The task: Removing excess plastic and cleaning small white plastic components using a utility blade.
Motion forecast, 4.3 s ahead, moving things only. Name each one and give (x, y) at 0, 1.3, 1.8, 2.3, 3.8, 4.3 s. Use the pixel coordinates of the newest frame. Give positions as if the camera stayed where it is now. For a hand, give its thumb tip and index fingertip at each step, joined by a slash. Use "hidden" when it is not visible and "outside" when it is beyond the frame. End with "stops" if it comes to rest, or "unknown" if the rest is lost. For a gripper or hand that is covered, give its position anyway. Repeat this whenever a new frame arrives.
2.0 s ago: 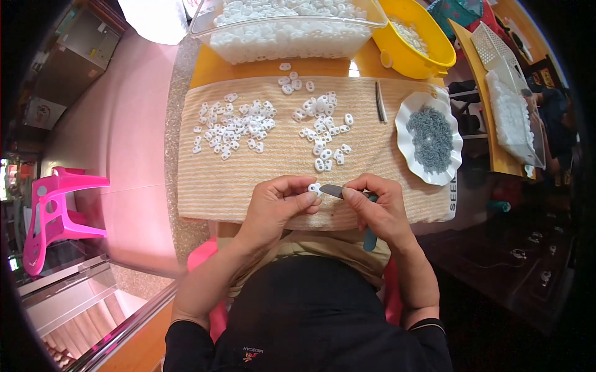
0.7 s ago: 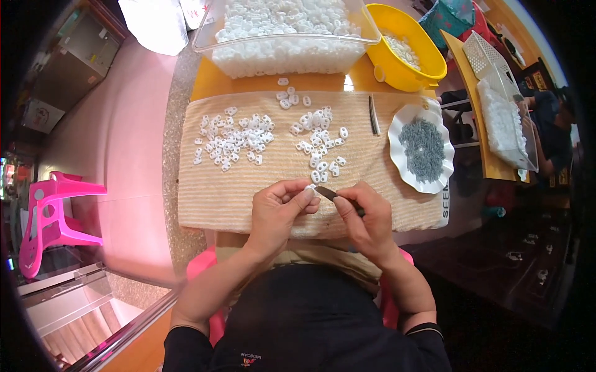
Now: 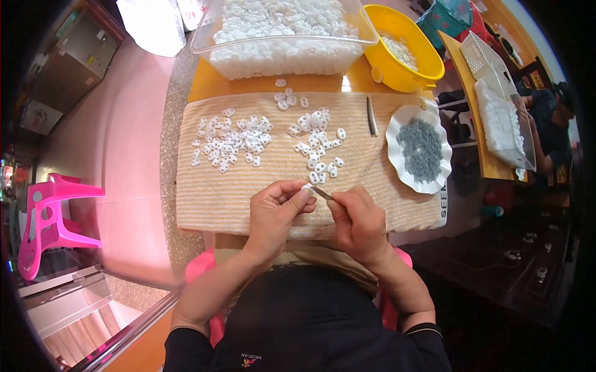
utility knife with blue handle: (339, 202) (349, 201) (349, 202) stops
small white oval plastic piece: (307, 188) (308, 189) (309, 192) (309, 192) (310, 196) (312, 202)
left hand: (306, 191)/(307, 183) (306, 196)/(304, 179) (309, 200)/(305, 186) (308, 198)/(307, 188) (307, 202)/(308, 189) (310, 205)/(313, 192)

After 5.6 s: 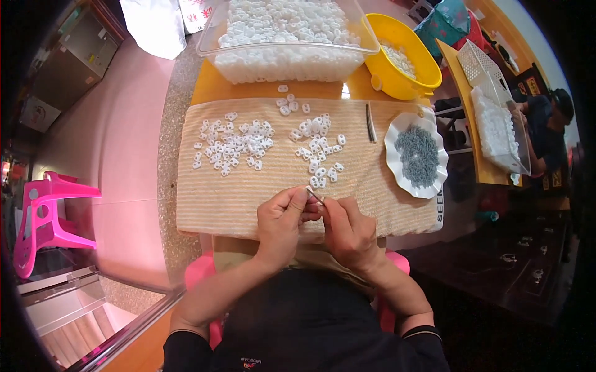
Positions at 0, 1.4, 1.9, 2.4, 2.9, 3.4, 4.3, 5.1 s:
utility knife with blue handle: (331, 207) (332, 210) (339, 207) (330, 212) (333, 210) (341, 205) (337, 205) (343, 205)

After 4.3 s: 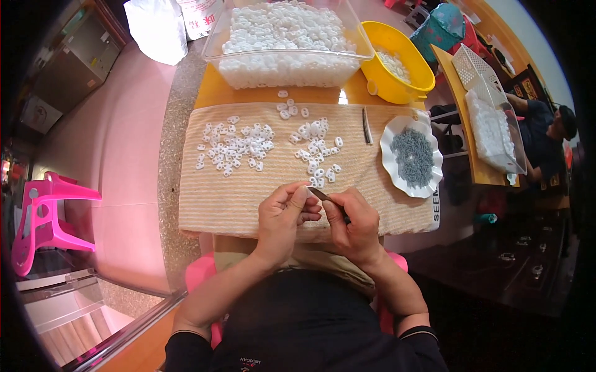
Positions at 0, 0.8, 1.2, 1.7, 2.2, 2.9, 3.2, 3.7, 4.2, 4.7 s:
small white oval plastic piece: (306, 188) (307, 194) (308, 196) (309, 199) (310, 199) (306, 193) (307, 190) (305, 191) (305, 193) (319, 208)
left hand: (300, 190)/(309, 185) (304, 197)/(305, 186) (307, 201)/(307, 191) (308, 202)/(309, 194) (307, 199)/(311, 193) (301, 192)/(315, 201) (300, 191)/(313, 198) (304, 194)/(312, 194) (305, 196)/(312, 195) (321, 213)/(327, 208)
right hand: (328, 202)/(330, 198) (332, 205)/(334, 202) (333, 202)/(333, 201) (334, 205)/(336, 205) (331, 207)/(331, 208) (327, 212)/(328, 205) (325, 210)/(325, 203) (332, 217)/(326, 204) (333, 209)/(327, 192) (330, 210)/(327, 197)

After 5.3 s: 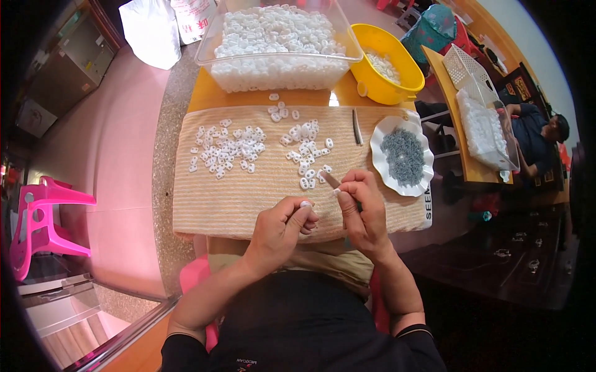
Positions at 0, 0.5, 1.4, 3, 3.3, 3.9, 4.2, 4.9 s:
utility knife with blue handle: (344, 191) (334, 200) (361, 189) (354, 190) (354, 190) (353, 191) (347, 197) (343, 201)
small white oval plastic piece: (283, 113) (283, 113) (283, 113) hidden (280, 112) (300, 161) (311, 181) (311, 186)
left hand: (307, 209)/(313, 207) (315, 206)/(319, 207) (288, 141)/(284, 132) (279, 118)/(281, 110) (276, 116)/(277, 111) (294, 163)/(295, 155) (306, 182)/(308, 174) (306, 188)/(307, 180)
right hand: (334, 199)/(335, 195) (324, 206)/(327, 200) (355, 191)/(359, 184) (347, 193)/(349, 184) (346, 193)/(349, 184) (349, 191)/(348, 183) (342, 196)/(339, 190) (336, 199)/(334, 193)

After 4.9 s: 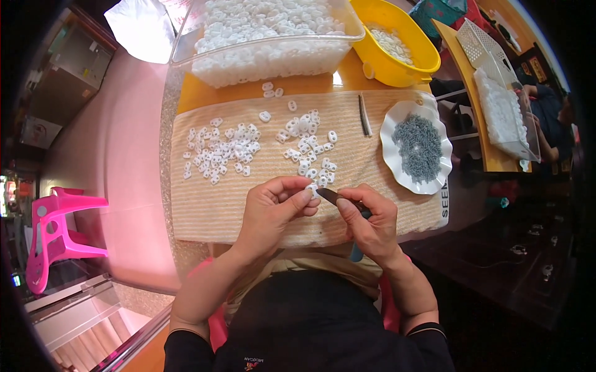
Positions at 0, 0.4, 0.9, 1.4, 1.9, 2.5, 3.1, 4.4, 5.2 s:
utility knife with blue handle: (348, 204) (347, 206) (347, 204) (345, 206) (335, 210) (333, 203) (352, 194) (354, 198) (349, 202)
small white oval plastic piece: (264, 116) (264, 116) (264, 116) (264, 116) (264, 116) (264, 116) (264, 116) (305, 173) (314, 194)
left hand: (306, 192)/(308, 182) (304, 194)/(307, 184) (296, 183)/(312, 184) (303, 192)/(315, 198) (302, 193)/(312, 200) (302, 189)/(310, 192) (279, 152)/(275, 142) (304, 177)/(302, 170) (309, 193)/(313, 183)
right hand: (340, 202)/(338, 195) (338, 202)/(335, 196) (335, 201)/(333, 198) (334, 203)/(329, 198) (327, 212)/(329, 203) (329, 207)/(330, 198) (345, 193)/(348, 188) (346, 196)/(348, 194) (339, 201)/(339, 197)

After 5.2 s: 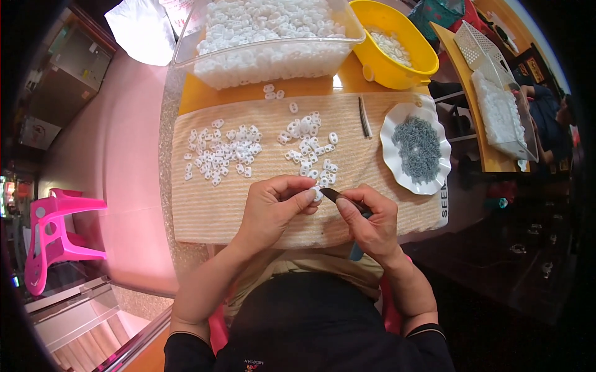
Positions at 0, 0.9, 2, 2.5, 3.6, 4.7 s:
small white oval plastic piece: (316, 194) (314, 196) (307, 185) (317, 196) stops
small white oval plastic piece: (270, 96) (270, 96) (270, 96) (270, 96) (272, 93) (292, 132)
left hand: (311, 193)/(314, 184) (310, 193)/(318, 187) (307, 189)/(315, 193) (308, 185)/(305, 172) (265, 98)/(266, 98) (286, 142)/(283, 134)
right hand: (341, 201)/(340, 198) (335, 204)/(334, 201) (335, 204)/(337, 197) (347, 193)/(350, 188) (354, 200)/(345, 180) (347, 195)/(351, 193)

